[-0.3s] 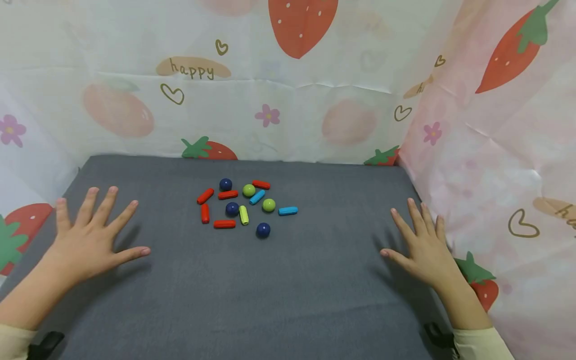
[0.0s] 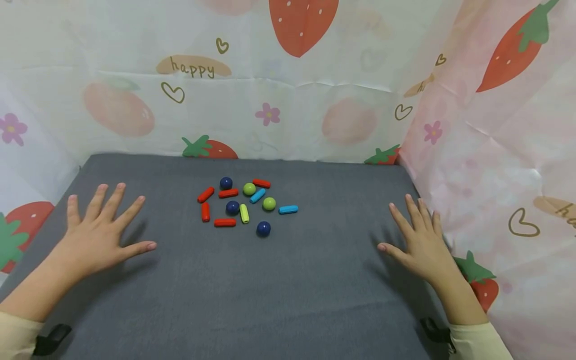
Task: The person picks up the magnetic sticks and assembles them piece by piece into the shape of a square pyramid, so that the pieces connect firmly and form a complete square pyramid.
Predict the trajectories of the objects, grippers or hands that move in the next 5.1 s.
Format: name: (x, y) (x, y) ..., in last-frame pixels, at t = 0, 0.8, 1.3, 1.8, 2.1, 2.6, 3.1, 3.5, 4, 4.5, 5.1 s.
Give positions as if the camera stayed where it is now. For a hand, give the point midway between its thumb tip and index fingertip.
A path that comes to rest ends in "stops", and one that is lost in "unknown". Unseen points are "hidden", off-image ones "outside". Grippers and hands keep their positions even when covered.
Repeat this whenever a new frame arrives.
left hand: (156, 217) (184, 212) (200, 210) (211, 211) (215, 214) (222, 216) (226, 219) (228, 220) (228, 220) (227, 222) (230, 228)
right hand: (375, 223) (356, 210) (340, 205) (325, 203) (314, 202) (296, 204) (281, 209) (270, 215) (264, 220) (262, 222) (260, 224)

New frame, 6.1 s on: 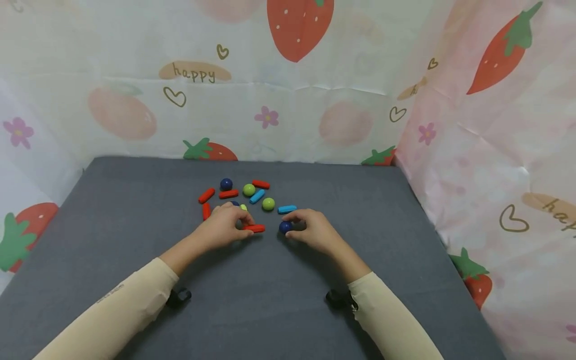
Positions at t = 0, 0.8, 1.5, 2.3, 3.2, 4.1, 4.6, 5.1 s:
red magnetic stick: (255, 229) (273, 229) (279, 231) (285, 231) stops
dark blue magnetic ball: (285, 228) (293, 230) (294, 231) (301, 231) stops
left hand: (254, 228) (271, 227) (276, 230) (272, 215) (269, 200) (270, 203) (271, 203) (265, 208)
right hand: (281, 224) (288, 226) (289, 227) (295, 228) stops

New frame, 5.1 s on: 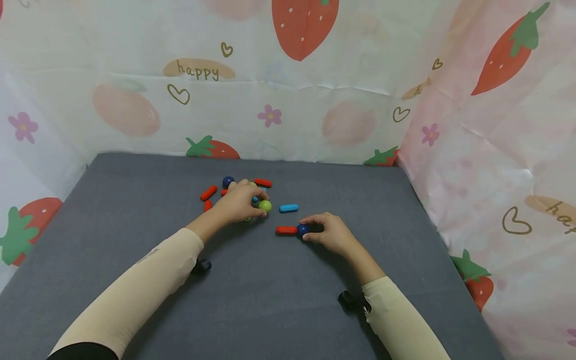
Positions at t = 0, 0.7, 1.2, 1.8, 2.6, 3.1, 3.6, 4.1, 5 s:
red magnetic stick: (286, 230) (286, 230) (287, 231) (287, 232) (292, 233) (292, 236) (293, 239) (295, 239) (299, 239)
dark blue magnetic ball: (302, 230) (303, 230) (303, 230) (303, 232) (306, 241) (303, 248) (298, 254) (300, 255) (302, 257)
lime green magnetic ball: (265, 207) (267, 228) (270, 230) (271, 231) (277, 225) (282, 223) (288, 223) (291, 224) (296, 224)
left hand: (267, 207) (269, 228) (271, 230) (272, 229) (276, 224) (280, 221) (287, 220) (290, 220) (288, 213)
right hand: (297, 226) (297, 226) (297, 226) (298, 229) (302, 235) (300, 243) (298, 247) (299, 222) (293, 219)

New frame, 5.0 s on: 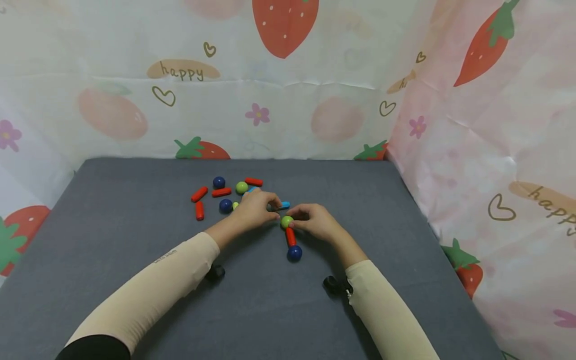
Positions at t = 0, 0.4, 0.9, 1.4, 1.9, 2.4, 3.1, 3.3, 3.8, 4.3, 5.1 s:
red magnetic stick: (291, 237) (291, 238) (291, 238) (291, 238) (291, 238) (292, 240) (291, 241) (291, 241) (288, 243) (283, 247) (277, 246)
dark blue magnetic ball: (294, 254) (294, 255) (294, 255) (294, 255) (294, 255) (294, 256) (293, 258) (291, 258) (282, 260) (273, 261) (262, 255)
lime green magnetic ball: (287, 222) (287, 223) (287, 223) (287, 223) (287, 224) (289, 224) (289, 226) (290, 226) (292, 229) (292, 233) (291, 237)
light blue magnetic stick: (282, 205) (282, 205) (280, 206) (274, 203) (268, 222) (273, 225) (274, 225) (275, 226) (276, 223) (279, 224) (283, 224)
left hand: (279, 211) (275, 201) (276, 205) (271, 204) (264, 221) (269, 223) (270, 223) (270, 223) (266, 216) (239, 203) (226, 202)
right hand: (284, 217) (284, 217) (285, 218) (285, 218) (285, 218) (286, 219) (284, 220) (285, 221) (287, 224) (287, 229) (286, 232)

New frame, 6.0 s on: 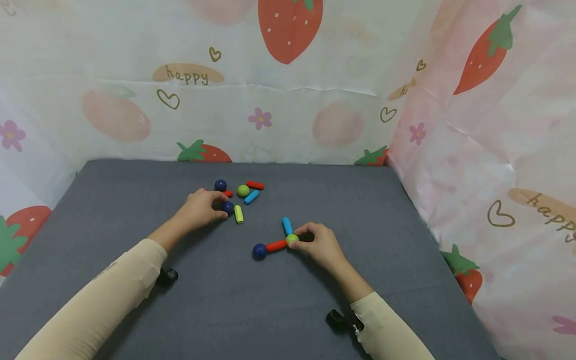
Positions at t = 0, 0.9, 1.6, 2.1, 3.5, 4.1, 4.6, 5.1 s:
dark blue magnetic ball: (227, 208) (235, 198) (268, 203) (278, 209) (282, 212) stops
left hand: (230, 206) (238, 198) (268, 201) (278, 207) (280, 211) (276, 209) (255, 206) (237, 207)
right hand: (288, 236) (289, 236) (289, 236) (289, 236) (288, 218) (280, 208) stops

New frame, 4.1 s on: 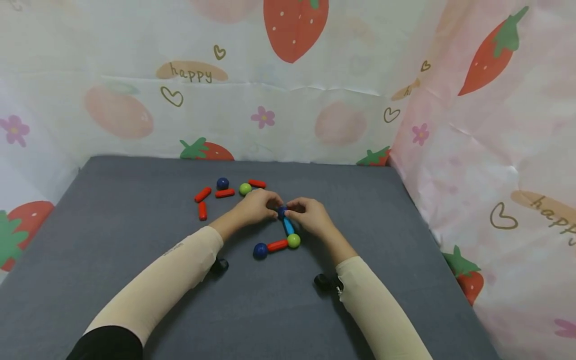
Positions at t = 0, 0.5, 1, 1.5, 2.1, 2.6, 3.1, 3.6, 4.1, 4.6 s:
yellow-green magnetic stick: (242, 215) (242, 215) (242, 215) (240, 214) (241, 218) (251, 212) (266, 214) (273, 217) stops
left hand: (278, 208) (258, 204) (239, 205) (240, 209) (238, 216) (247, 212) (261, 213) (267, 216) (267, 217) (263, 212)

